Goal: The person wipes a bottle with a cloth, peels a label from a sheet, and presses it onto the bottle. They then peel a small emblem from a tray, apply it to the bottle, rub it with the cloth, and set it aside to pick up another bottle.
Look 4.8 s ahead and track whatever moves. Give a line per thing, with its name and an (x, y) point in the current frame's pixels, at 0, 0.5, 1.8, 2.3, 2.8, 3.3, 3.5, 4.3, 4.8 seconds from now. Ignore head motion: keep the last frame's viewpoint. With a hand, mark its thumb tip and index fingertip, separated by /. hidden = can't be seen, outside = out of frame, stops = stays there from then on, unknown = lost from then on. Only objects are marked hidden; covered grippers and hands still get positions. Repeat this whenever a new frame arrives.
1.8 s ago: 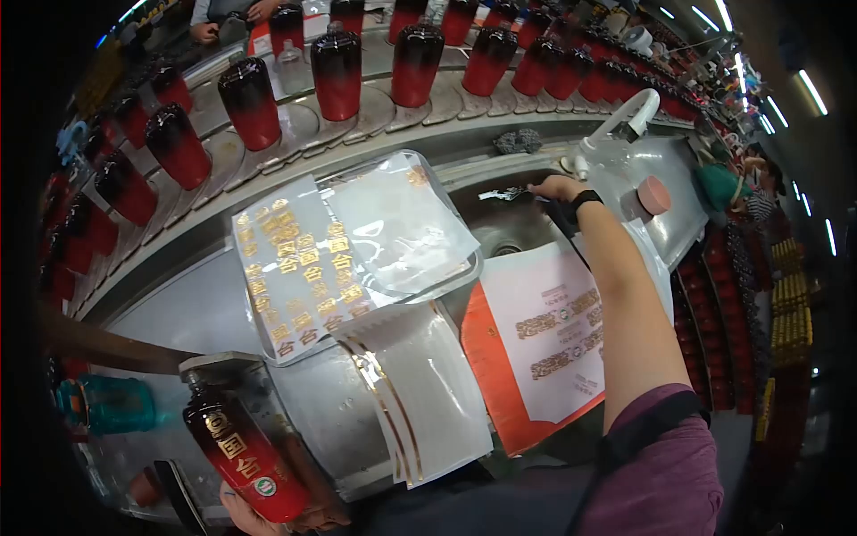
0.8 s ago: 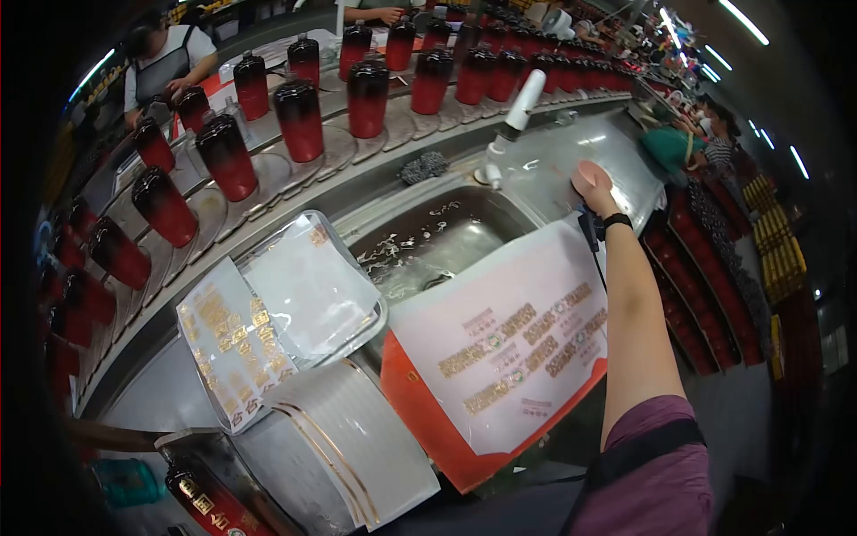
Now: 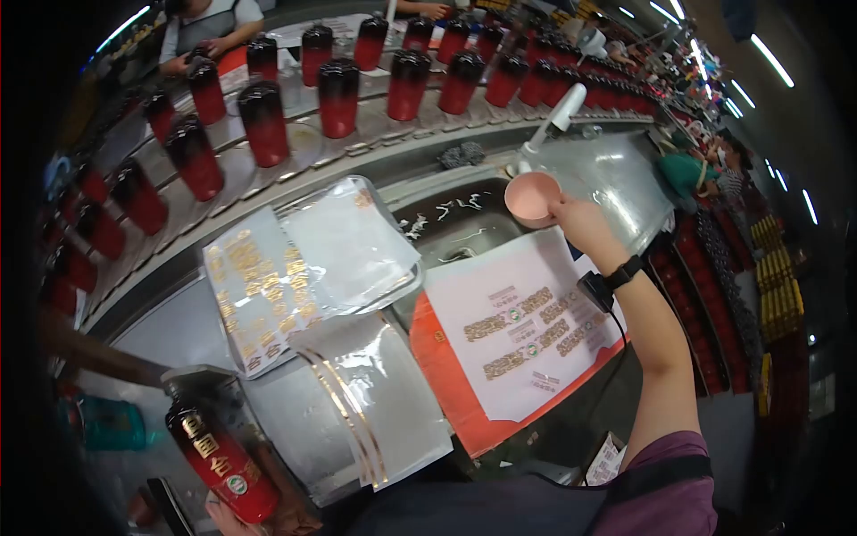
red and black bottle with gold lettering: (218, 453) (220, 453) (205, 450) stops
pink plastic cup: (533, 198) (460, 220) (610, 318) (596, 331) (586, 332) (603, 263) (606, 247) stops
dark blue squeegee card: hidden hidden hidden hidden hidden hidden (612, 296) (560, 453) (569, 441)
left hand: (244, 507)/(221, 486) (234, 506)/(225, 491) (230, 514)/(221, 498) stops
right hand: (558, 215)/(556, 213) (480, 221)/(485, 220) (630, 336)/(634, 329) (620, 347)/(624, 341) (614, 350)/(614, 341) (612, 286)/(618, 275) (610, 269)/(616, 265) (546, 415)/(548, 395) (563, 404)/(555, 420)

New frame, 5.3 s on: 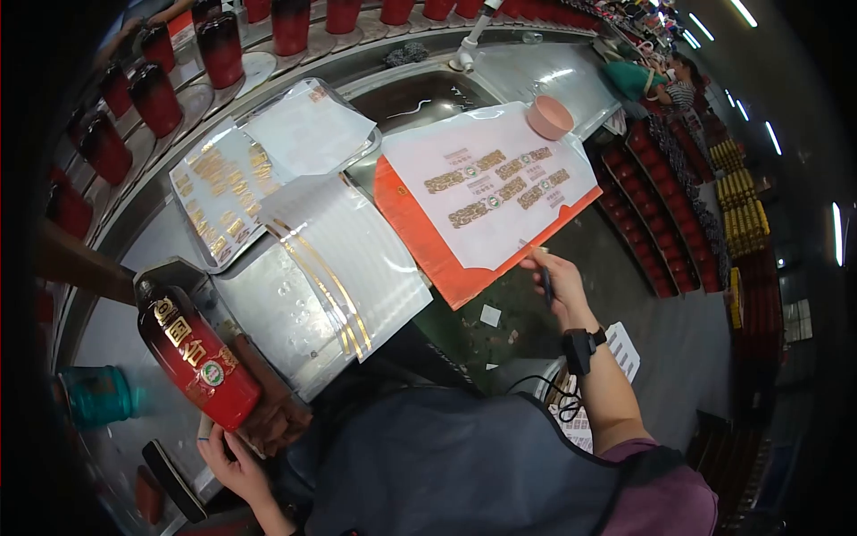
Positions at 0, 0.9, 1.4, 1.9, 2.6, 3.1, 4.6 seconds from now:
red and black bottle with gold lettering: (195, 354) (182, 368) (181, 365) (187, 361) (189, 357) stops
dark blue squeegee card: (546, 284) (421, 360) (291, 423) (281, 401) stops
small gold text decal: (532, 248) (372, 337) (239, 405) (238, 392) (240, 392) (241, 395) (246, 389)
left hand: (224, 433)/(218, 422) (269, 457)/(254, 454) (231, 428)/(221, 425) (222, 400)/(175, 375) (217, 402)/(180, 366) (215, 403)/(181, 367) (226, 405)/(184, 369)
right hand: (537, 252)/(530, 257) (280, 450)/(261, 441) (238, 401)/(239, 395) (230, 383)/(228, 360) (227, 387)/(214, 332) stops

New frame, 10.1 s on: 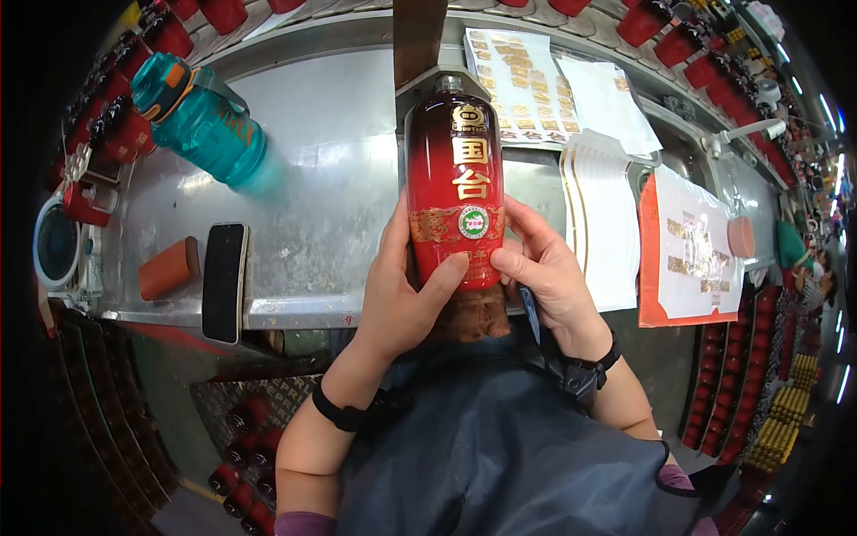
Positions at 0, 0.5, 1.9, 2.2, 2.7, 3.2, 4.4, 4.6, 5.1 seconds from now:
dark blue squeegee card: (529, 308) (532, 305) (550, 233) (528, 245) (531, 246) (464, 310) (533, 236) (475, 299) (480, 291)
small gold text decal: (478, 264) (473, 265) (472, 266) (473, 267) (468, 263) (477, 260) (467, 268) (464, 270) (458, 268)
left hand: (465, 257)/(422, 186) (456, 252)/(420, 185) (455, 259)/(415, 190) (454, 257)/(414, 190) (468, 292)/(399, 183) (448, 289)/(399, 201) (442, 287)/(416, 200) stops
right hand: (492, 254)/(492, 196) (499, 253)/(492, 198) (562, 199)/(535, 188) (520, 254)/(525, 222) (518, 269)/(513, 240) (507, 317)/(460, 291) (529, 270)/(516, 236) (514, 304)/(490, 279) (507, 293)/(486, 270)

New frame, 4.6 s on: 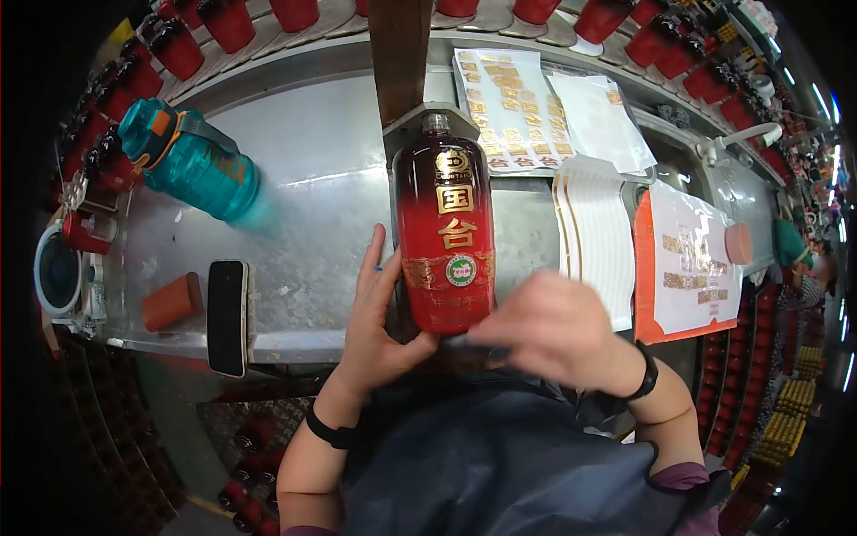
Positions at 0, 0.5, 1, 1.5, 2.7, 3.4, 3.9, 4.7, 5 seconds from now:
red and black bottle with gold lettering: (445, 228) (443, 227) (442, 228) (447, 229) (447, 233) (442, 247) (438, 249) (440, 240) (441, 240)
dark blue squeegee card: (466, 346) (470, 339) (528, 313) (651, 254) (605, 251) (548, 418) (540, 384) (534, 367) (532, 368)
thin gold strip decal: hidden hidden hidden hidden (575, 202) (529, 265) (463, 345) (458, 327) (458, 326)
left hand: (434, 328)/(408, 245) (435, 328)/(409, 247) (444, 328)/(411, 248) (430, 358)/(442, 337) (427, 334)/(397, 278) (472, 411)/(467, 349) (432, 352)/(425, 350) (435, 334)/(419, 333) (435, 333)/(419, 333)
right hand: (504, 347)/(479, 329) (496, 338)/(475, 321) (524, 318)/(516, 293) (667, 234)/(655, 214) (588, 217)/(592, 212) (500, 397)/(486, 386) (485, 348)/(494, 347) (478, 324)/(493, 325) (477, 323)/(492, 325)

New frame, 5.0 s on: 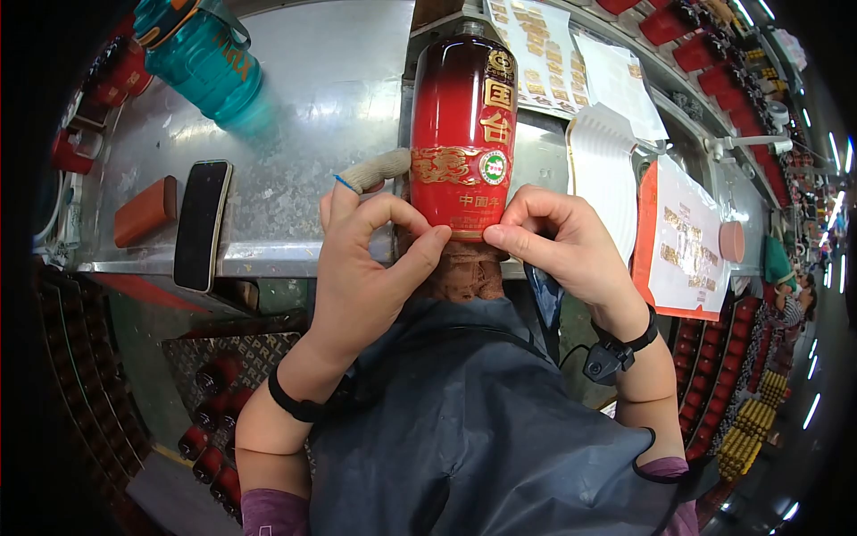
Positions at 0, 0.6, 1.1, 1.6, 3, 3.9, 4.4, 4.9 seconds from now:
red and black bottle with gold lettering: (463, 134) (461, 136) (455, 135) (445, 138) (455, 136) stops
dark blue squeegee card: (545, 293) (541, 291) (542, 284) (534, 279) (540, 288) (533, 287) stops
left hand: (440, 239)/(421, 236) (420, 233)/(408, 226) (450, 240)/(405, 152) (441, 234)/(397, 156) (463, 237)/(398, 155) (450, 237)/(400, 158) (453, 249)/(395, 156) (456, 286)/(469, 268)

